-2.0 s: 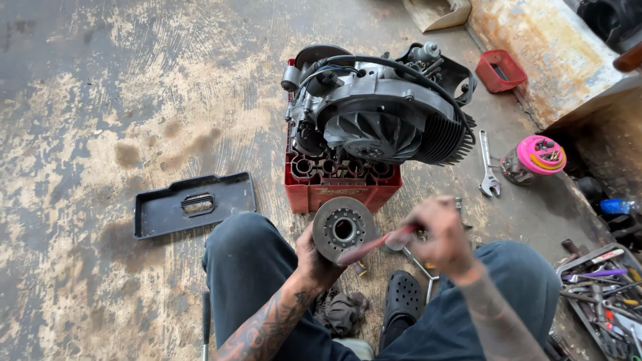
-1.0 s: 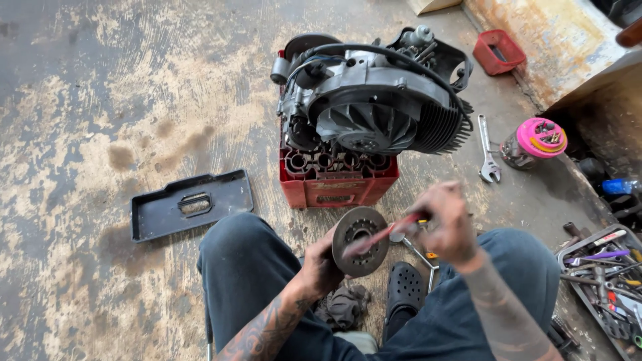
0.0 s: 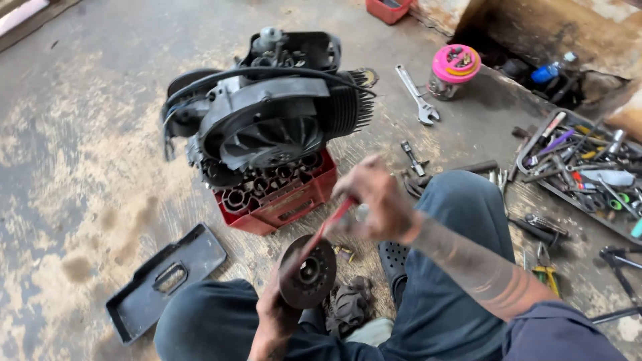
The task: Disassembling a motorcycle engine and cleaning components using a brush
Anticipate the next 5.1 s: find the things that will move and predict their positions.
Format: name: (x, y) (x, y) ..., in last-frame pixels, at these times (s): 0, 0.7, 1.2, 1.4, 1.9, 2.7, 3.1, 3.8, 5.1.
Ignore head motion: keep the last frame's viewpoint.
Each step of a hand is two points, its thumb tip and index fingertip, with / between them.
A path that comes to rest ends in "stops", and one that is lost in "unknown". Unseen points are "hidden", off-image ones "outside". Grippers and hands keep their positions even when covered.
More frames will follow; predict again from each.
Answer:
metal clutch disc with gear: (307, 271) (299, 270) (289, 266) (279, 266) (259, 268) (261, 272) (270, 267) (285, 262) (298, 254)
red-handled brush: (321, 234) (314, 256) (307, 244) (307, 264) (311, 217) (307, 268) (314, 232) (326, 216) (323, 213)
left hand: (298, 289)/(292, 265) (290, 288)/(291, 275) (271, 280)/(283, 269) (259, 282)/(262, 281) (244, 277)/(250, 256) (237, 273)/(256, 253) (257, 261)/(265, 259) (267, 264)/(277, 256) (276, 270)/(296, 228)
right hand: (332, 236)/(335, 200) (326, 244)/(334, 218) (318, 244)/(326, 218) (317, 252)/(325, 228) (322, 222)/(336, 204) (314, 257)/(323, 234) (320, 226)/(332, 209) (333, 217)/(343, 199) (327, 217)/(339, 199)

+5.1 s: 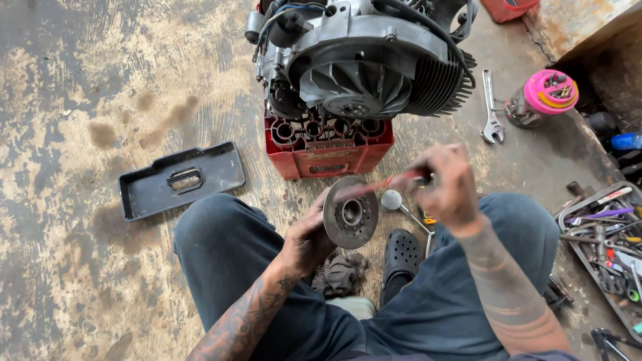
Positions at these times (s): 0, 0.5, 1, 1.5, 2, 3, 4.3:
metal clutch disc with gear: (350, 212) (330, 193) (347, 199) (335, 192) (277, 171) (282, 181) (323, 195)
red-handled brush: (384, 183) (392, 163) (397, 184) (404, 153) (345, 188) (346, 186) (397, 189)
left hand: (327, 217)/(354, 186) (339, 211)/(327, 175) (354, 222)/(336, 175) (336, 209)/(324, 179) (289, 190)/(268, 172) (292, 194)/(276, 166) (336, 217)/(326, 184)
right hand: (388, 189)/(405, 178) (403, 166)/(413, 168) (361, 198)/(367, 203) (395, 182)/(376, 187) (366, 214)/(361, 202) (368, 203)/(360, 191) (418, 190)/(422, 166)

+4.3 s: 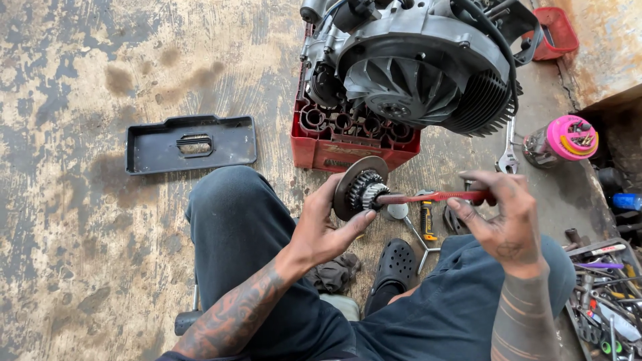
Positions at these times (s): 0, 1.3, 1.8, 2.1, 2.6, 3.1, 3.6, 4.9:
metal clutch disc with gear: (362, 189) (352, 182) (363, 189) (362, 191) (382, 205) (385, 214) (383, 213) (388, 212)
red-handled brush: (429, 198) (440, 185) (423, 192) (399, 218) (422, 217) (432, 208) (446, 189) (414, 271)
left hand: (374, 213)/(366, 178) (357, 209)/(346, 171) (370, 208)/(361, 179) (368, 211)/(364, 185) (380, 225)/(384, 209) (377, 238)/(385, 219) (376, 242)/(383, 223) (395, 234)/(396, 203)
right hand: (451, 204)/(461, 181) (462, 202)/(460, 192) (440, 192)/(429, 187) (404, 216)/(413, 213) (448, 182)/(442, 201) (453, 178)/(450, 195) (458, 164)/(457, 188) (388, 233)/(390, 200)

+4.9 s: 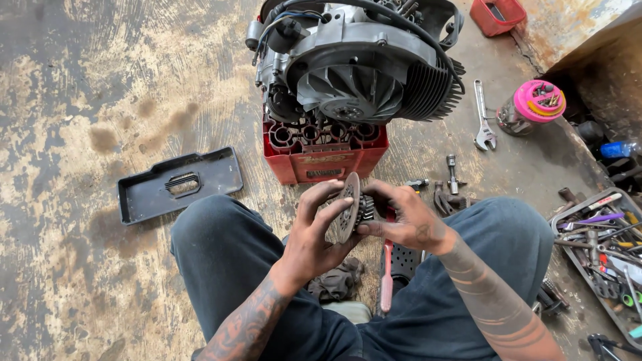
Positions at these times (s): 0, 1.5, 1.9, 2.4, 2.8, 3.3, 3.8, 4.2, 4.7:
metal clutch disc with gear: (351, 208) (360, 223) (359, 231) (354, 229) (356, 234) (360, 233) (366, 236) (368, 250) (374, 249)
red-handled brush: (388, 259) (412, 200) (404, 215) (406, 199) (405, 214) (406, 199) (407, 201) (407, 215) (409, 205)
left hand: (362, 227)/(350, 198) (358, 263)/(360, 197) (362, 269)/(361, 197) (356, 269)/(355, 198) (354, 264)/(358, 219) (352, 253)/(370, 229) (355, 246)/(384, 258) (364, 246)/(395, 276) (371, 247)/(400, 277)
right hand: (356, 228)/(356, 196) (420, 164)/(435, 181) (415, 170)/(429, 187) (414, 166)/(426, 186) (411, 171)/(424, 191) (413, 166)/(421, 187) (414, 169)/(426, 188) (416, 172)/(426, 194) (413, 174)/(422, 197)

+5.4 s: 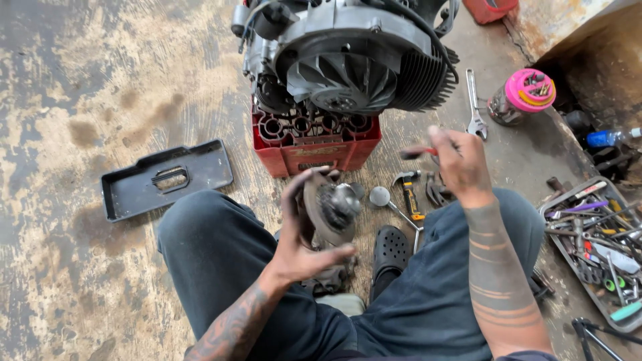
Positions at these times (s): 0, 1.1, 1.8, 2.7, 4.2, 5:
metal clutch disc with gear: (331, 207) (334, 201) (337, 207) (343, 215) (350, 225) (356, 232)
red-handled brush: (428, 151) (390, 190) (390, 185) (393, 185) (400, 185) (397, 194)
left hand: (349, 246)/(311, 176) (351, 228)/(325, 169) (352, 241)/(330, 166) (353, 255)/(338, 171) (346, 259)/(354, 197) (350, 257)/(359, 239)
right hand: (428, 136)/(430, 167) (386, 189)/(413, 174) (384, 187)/(406, 176) (390, 185)/(409, 175) (398, 184)/(410, 177) (393, 193)/(403, 187)

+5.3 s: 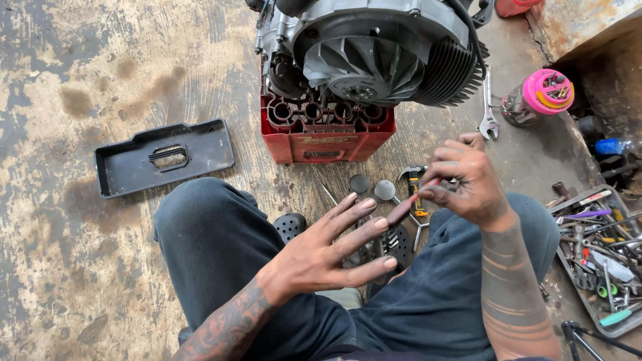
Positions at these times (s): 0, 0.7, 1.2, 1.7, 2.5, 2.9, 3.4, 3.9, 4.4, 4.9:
metal clutch disc with gear: (379, 244) (375, 246) (335, 194) (341, 204) (354, 204) (355, 205) (360, 208) (365, 213) (368, 217) (373, 221)
red-handled brush: (414, 198) (407, 199) (420, 177) (404, 198) (415, 196) (409, 202) (408, 206) (420, 197) (423, 193) (425, 190)
left hand: (369, 253)/(400, 270) (377, 261)/(398, 272) (340, 230)/(324, 161) (315, 184)/(362, 194) (354, 206)/(352, 182) (358, 220)/(349, 179) (367, 233)/(355, 180) (374, 248)/(360, 176) (377, 262)/(363, 173) (379, 270)/(368, 180)
right hand: (413, 196)/(424, 190) (411, 194)/(420, 193) (417, 176)/(431, 168) (403, 198)/(420, 179) (413, 193)/(431, 180) (410, 196)/(427, 185) (414, 204)/(428, 180) (423, 195)/(437, 179) (424, 191)/(440, 179) (425, 190)/(439, 181)

